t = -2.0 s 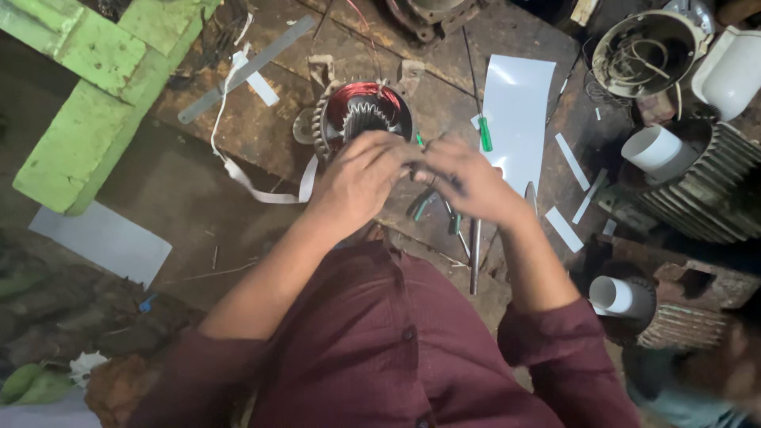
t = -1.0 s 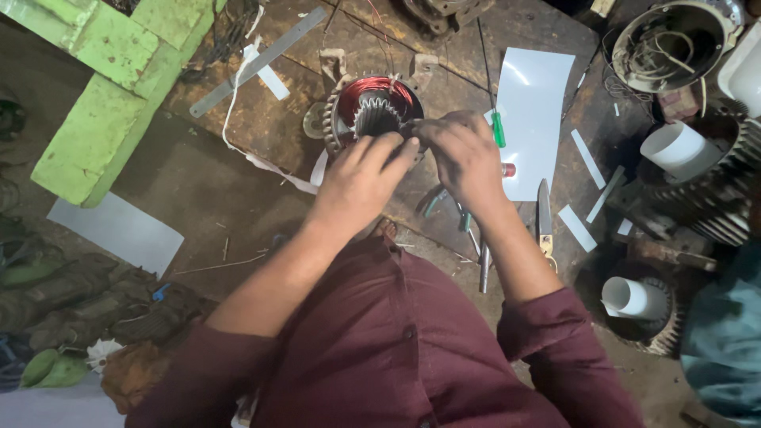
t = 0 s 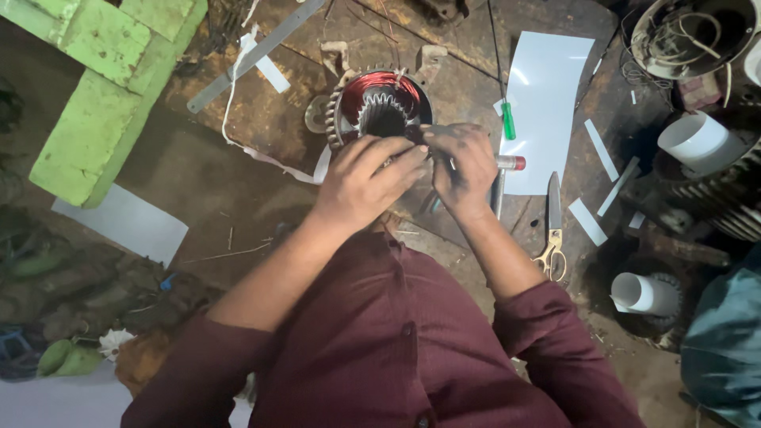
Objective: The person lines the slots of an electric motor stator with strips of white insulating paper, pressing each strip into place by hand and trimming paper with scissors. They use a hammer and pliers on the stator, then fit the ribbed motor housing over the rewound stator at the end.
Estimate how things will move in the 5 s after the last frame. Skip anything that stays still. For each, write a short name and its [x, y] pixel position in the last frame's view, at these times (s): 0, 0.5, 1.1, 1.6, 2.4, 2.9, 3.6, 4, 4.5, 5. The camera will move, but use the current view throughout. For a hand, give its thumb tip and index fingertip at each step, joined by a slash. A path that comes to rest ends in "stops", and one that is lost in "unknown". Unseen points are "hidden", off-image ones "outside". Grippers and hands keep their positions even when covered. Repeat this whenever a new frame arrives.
large green-handled screwdriver: [468, 218] [468, 218] [468, 218] [468, 218] [468, 218] [468, 218] [451, 156] [452, 157] [649, 178] [578, 207]
left hand: [410, 174]/[424, 151] [402, 175]/[424, 143] [373, 174]/[358, 136] [339, 122]/[341, 62] [390, 54]/[393, 41] [373, 220]/[381, 210] [235, 182]/[265, 186] [364, 187]/[365, 168] [411, 159]/[422, 118] [387, 164]/[385, 142]
right hand: [439, 145]/[434, 138] [438, 148]/[430, 124] [430, 112]/[441, 70] [456, 70]/[446, 68] [401, 235]/[402, 252] [475, 139]/[453, 158] [459, 208]/[491, 181] [475, 187]/[477, 168] [577, 208]/[567, 206] [492, 164]/[502, 164]

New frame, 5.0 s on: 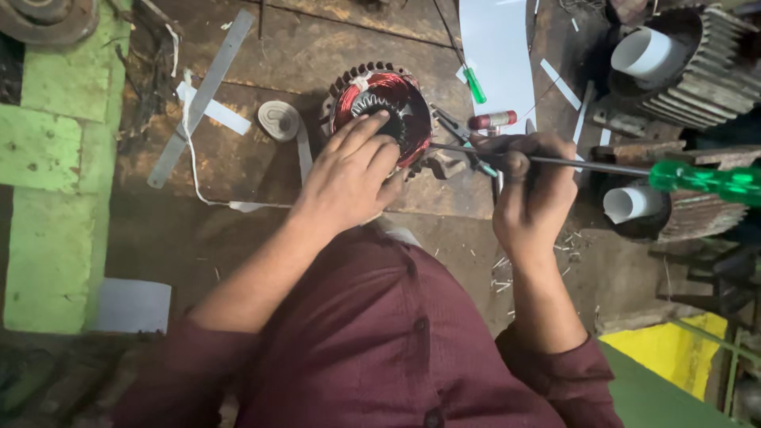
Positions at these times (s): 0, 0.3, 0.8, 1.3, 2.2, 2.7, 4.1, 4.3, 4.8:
large green-handled screwdriver: [612, 169] [549, 112] [592, 167] [566, 227] [563, 160] [625, 151] [511, 116] stops
teal-handled long-nose pliers: [468, 144] [468, 144] [468, 144] [468, 144] [468, 144] [468, 144] [468, 144] [510, 143] [503, 160]
length of white cotton tape: [241, 206] [241, 206] [241, 206] [241, 206] [241, 206] [241, 206] [306, 237] [260, 244] [294, 221]
left hand: [399, 174]/[392, 154] [393, 178]/[391, 156] [394, 180]/[391, 151] [388, 180]/[377, 149] [364, 180]/[352, 153] [302, 158]/[292, 140] [393, 293]/[390, 278] [348, 273]/[340, 257] [377, 127]/[366, 113]
right hand: [516, 149]/[525, 147] [471, 137]/[478, 130] [495, 164]/[497, 164] [497, 202]/[493, 193] [444, 164]/[441, 152] [568, 153]/[558, 141] [467, 274]/[454, 230] [484, 175]/[499, 152] [488, 159]/[500, 148]

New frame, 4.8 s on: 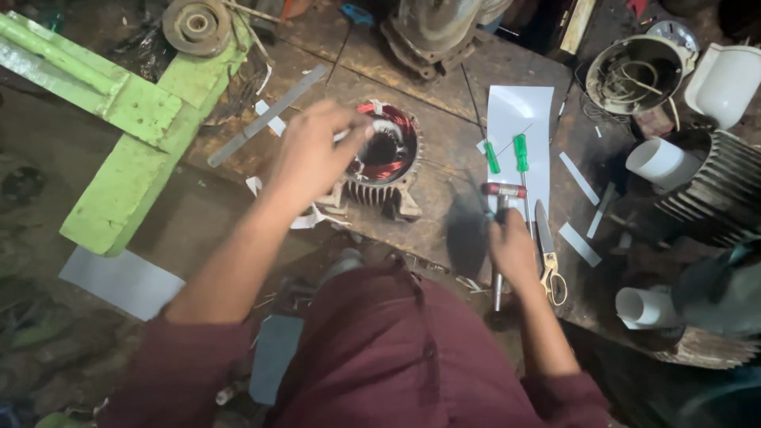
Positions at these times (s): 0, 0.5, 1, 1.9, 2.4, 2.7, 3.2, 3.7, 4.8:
teal-handled long-nose pliers: [495, 216] [448, 237] [425, 213] [407, 280] [433, 270] [435, 273] [414, 211] [418, 220] [461, 240]
length of white cotton tape: [297, 219] [290, 210] [285, 208] [345, 200] [312, 171] [304, 200] [312, 191] [308, 193] [357, 185]
left hand: [367, 134]/[363, 126] [370, 171]/[385, 170] [374, 179]/[390, 180] [344, 194]/[365, 199] [352, 120]/[355, 126] [364, 147]/[366, 147] [371, 175]/[388, 178] [371, 170]/[376, 164] [353, 187]/[359, 171]
right hand: [484, 215]/[499, 211] [461, 268]/[448, 222] [425, 257]/[418, 190] [396, 296]/[404, 261] [421, 292]/[437, 263] [424, 297]/[438, 265] [427, 237]/[410, 193] [427, 245]/[419, 205] [450, 256]/[467, 232]

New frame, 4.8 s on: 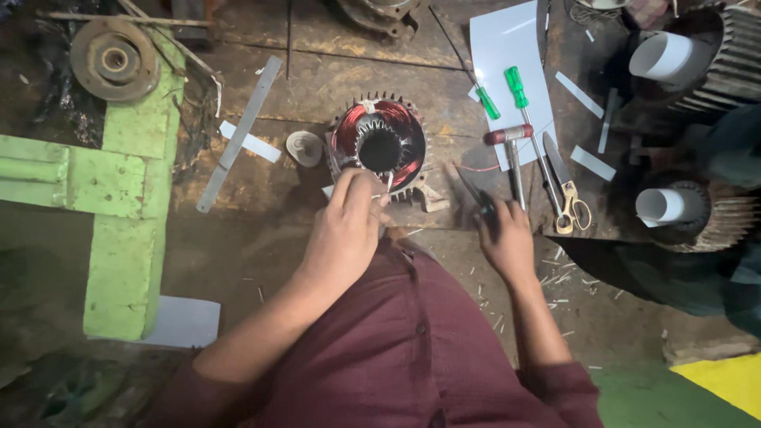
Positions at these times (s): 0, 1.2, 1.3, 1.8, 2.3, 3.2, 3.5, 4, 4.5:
red-headed mallet with metal handle: [515, 171] [515, 171] [515, 171] [515, 171] [516, 163] [438, 165] [455, 161] [413, 196] [463, 154]
length of white cotton tape: [378, 196] [408, 238] [407, 237] [399, 213] [404, 195] [390, 201] [386, 201] [377, 204] [379, 206]
left hand: [379, 204]/[380, 186] [380, 179]/[367, 170] [400, 165]/[378, 167] [389, 146]/[375, 149] [387, 194]/[370, 178] [379, 202]/[360, 189] [378, 200]/[359, 188] [380, 201]/[348, 195] [380, 199]/[351, 195]
right hand: [478, 220]/[489, 192] [430, 253]/[416, 244] [422, 250]/[415, 239] [429, 255]/[423, 243] [517, 190]/[532, 159] [468, 204]/[460, 172] [500, 191]/[487, 169] [469, 233]/[461, 211] [462, 204]/[455, 161]

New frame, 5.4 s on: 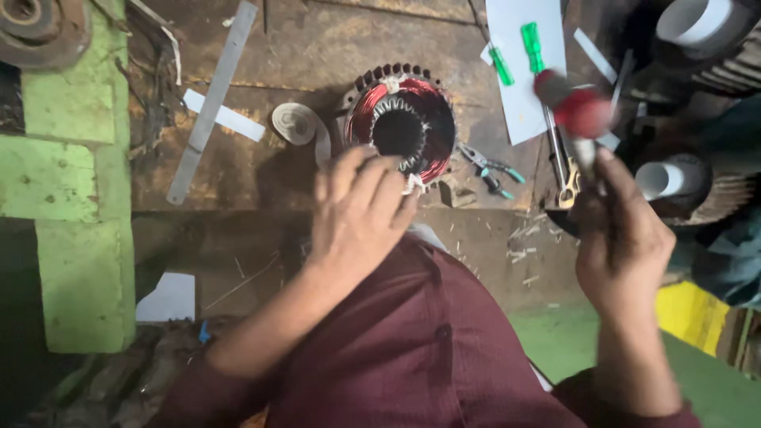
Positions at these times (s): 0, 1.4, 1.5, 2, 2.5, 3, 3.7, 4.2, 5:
red-headed mallet with metal handle: [585, 149] [523, 147] stops
length of white cotton tape: [413, 184] [413, 184] [417, 181] [421, 202] [426, 187] [408, 194] [397, 210] [411, 191] [421, 182]
left hand: [419, 193]/[400, 178] [424, 167]/[391, 171] [427, 176]/[391, 182] [421, 141]/[415, 150] [416, 134]/[407, 131] [406, 178]/[392, 173] [410, 225]/[412, 218] [406, 238]/[414, 212] [389, 218]/[403, 203]
right hand: [592, 203]/[595, 161] [423, 190]/[426, 170] [433, 203]/[438, 185] [448, 217]/[446, 216] [458, 216]/[459, 206] [429, 177]/[430, 158] [447, 249]/[436, 232] [417, 232]/[423, 202] [438, 186]/[444, 186]

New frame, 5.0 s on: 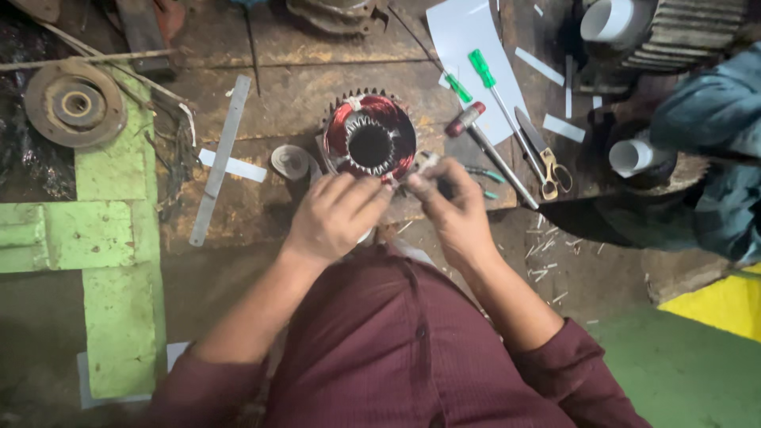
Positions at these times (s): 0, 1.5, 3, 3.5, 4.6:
brass-handled scissors: [546, 156] [556, 154] [492, 161] [551, 131] [511, 134]
length of white cotton tape: [398, 181] hidden [335, 243] [147, 309] hidden
left hand: [373, 210]/[382, 195] [408, 193]/[418, 173] [336, 265]/[323, 253] [263, 175]/[245, 147] [327, 188]/[332, 184]
right hand: [413, 181]/[419, 181] [553, 178]/[565, 161] [511, 185]/[511, 162] [553, 137]/[555, 129] [380, 189]/[361, 183]

